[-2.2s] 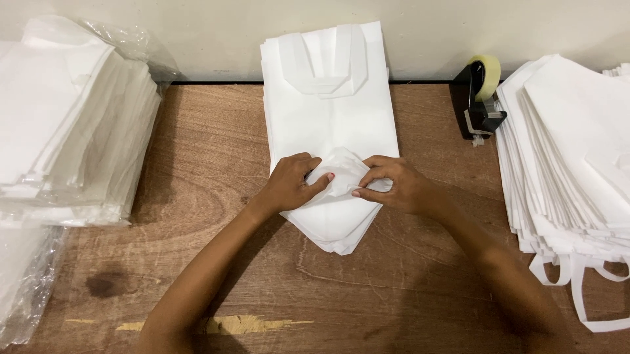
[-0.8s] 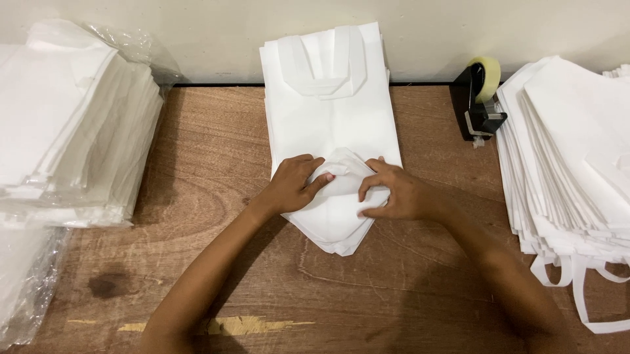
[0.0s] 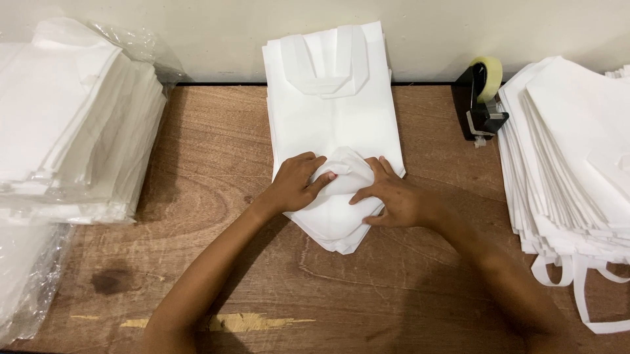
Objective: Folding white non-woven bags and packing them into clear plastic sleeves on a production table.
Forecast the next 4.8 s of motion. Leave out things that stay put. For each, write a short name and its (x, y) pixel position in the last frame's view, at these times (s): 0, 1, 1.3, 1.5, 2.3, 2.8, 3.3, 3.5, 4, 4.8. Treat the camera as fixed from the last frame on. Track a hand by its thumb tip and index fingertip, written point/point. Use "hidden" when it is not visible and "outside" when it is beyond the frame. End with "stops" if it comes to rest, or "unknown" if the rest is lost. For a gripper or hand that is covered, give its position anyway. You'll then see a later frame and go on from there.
left hand: (333, 172)/(320, 179) (333, 172)/(318, 179) (335, 174)/(323, 179) (332, 174)/(325, 180) (328, 181)/(317, 185) (330, 180)/(318, 182) (330, 173)/(313, 183) (329, 173)/(313, 182) (330, 173)/(315, 182) (332, 185)/(317, 178)
right hand: (372, 226)/(362, 208) (367, 205)/(366, 206) (369, 203)/(364, 203) (368, 199)/(363, 198) (370, 196)/(375, 196) (374, 190)/(391, 184) (363, 221)/(358, 214) (363, 204)/(360, 206) (364, 190)/(358, 190) (364, 182)/(361, 183)

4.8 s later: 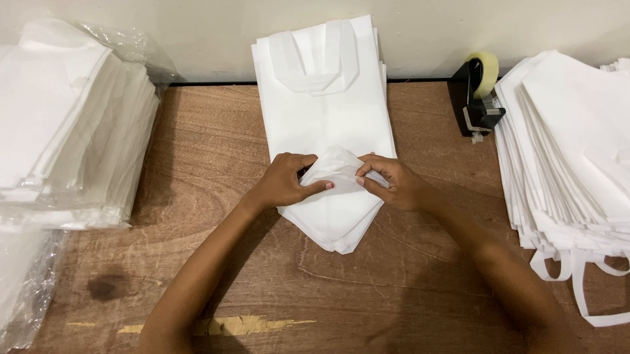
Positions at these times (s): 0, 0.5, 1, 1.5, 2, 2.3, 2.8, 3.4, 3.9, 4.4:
right hand: (361, 181)/(358, 183) (358, 189)/(363, 187) (370, 216)/(357, 206) (363, 209)/(351, 210) (363, 223)/(355, 211) (357, 208)/(352, 209) (350, 217)/(345, 206) (351, 194)/(344, 191) (354, 194)/(355, 191) (353, 188)/(370, 185)

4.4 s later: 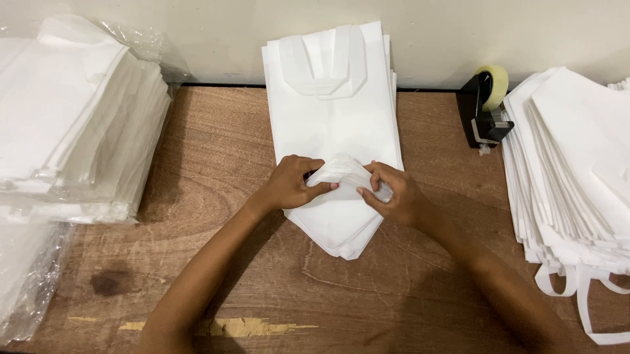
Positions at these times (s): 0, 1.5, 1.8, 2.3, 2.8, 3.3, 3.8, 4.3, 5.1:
left hand: (333, 186)/(320, 184) (331, 182)/(319, 182) (331, 183)/(319, 183) (336, 189)/(323, 180) (335, 184)/(320, 181) (334, 184)/(319, 181) (339, 187)/(321, 182) (336, 223)/(328, 179) (337, 187)/(323, 182)
right hand: (362, 194)/(379, 192) (367, 202)/(364, 200) (371, 202)/(373, 203) (366, 199)/(377, 199) (371, 227)/(361, 211) (370, 210)/(369, 206) (363, 199)/(364, 198) (363, 194)/(364, 194) (367, 221)/(356, 206)

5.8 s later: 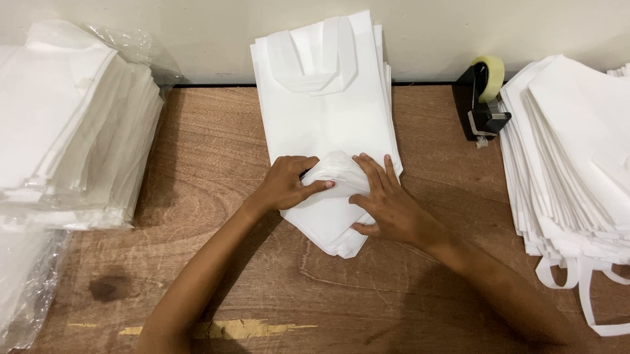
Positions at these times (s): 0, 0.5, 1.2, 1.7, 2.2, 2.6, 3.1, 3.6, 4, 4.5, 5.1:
right hand: (353, 226)/(356, 204) (350, 212)/(345, 205) (357, 194)/(353, 194) (353, 205)/(358, 191) (359, 235)/(343, 200) (351, 219)/(346, 202) (351, 200)/(349, 198) (353, 195)/(351, 194) (358, 193)/(354, 190) (374, 230)/(351, 201) (369, 242)/(354, 214)

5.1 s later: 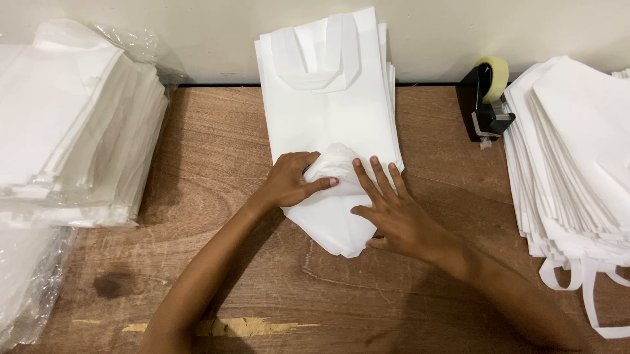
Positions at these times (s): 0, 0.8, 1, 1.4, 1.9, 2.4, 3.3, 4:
left hand: (335, 182)/(319, 177) (341, 186)/(323, 180) (344, 186)/(326, 179) (340, 184)/(327, 176) (338, 201)/(327, 175) (338, 185)/(326, 177) stops
right hand: (372, 241)/(357, 213) (355, 206)/(354, 204) (353, 193)/(352, 191) (352, 185)/(349, 181) (352, 179)/(350, 180) (340, 240)/(353, 234) (336, 235)/(342, 227) (352, 192)/(349, 194)

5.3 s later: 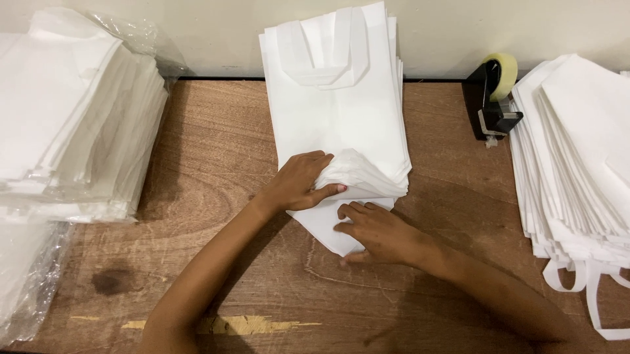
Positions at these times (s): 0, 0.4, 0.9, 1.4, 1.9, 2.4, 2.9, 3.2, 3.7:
right hand: (347, 262)/(346, 234) (353, 212)/(351, 211) (349, 193)/(350, 193) (353, 186)/(352, 188) (361, 207)/(363, 206) (352, 243)/(354, 244) (349, 199)/(350, 199) (353, 201)/(363, 203) (342, 244)/(344, 241)

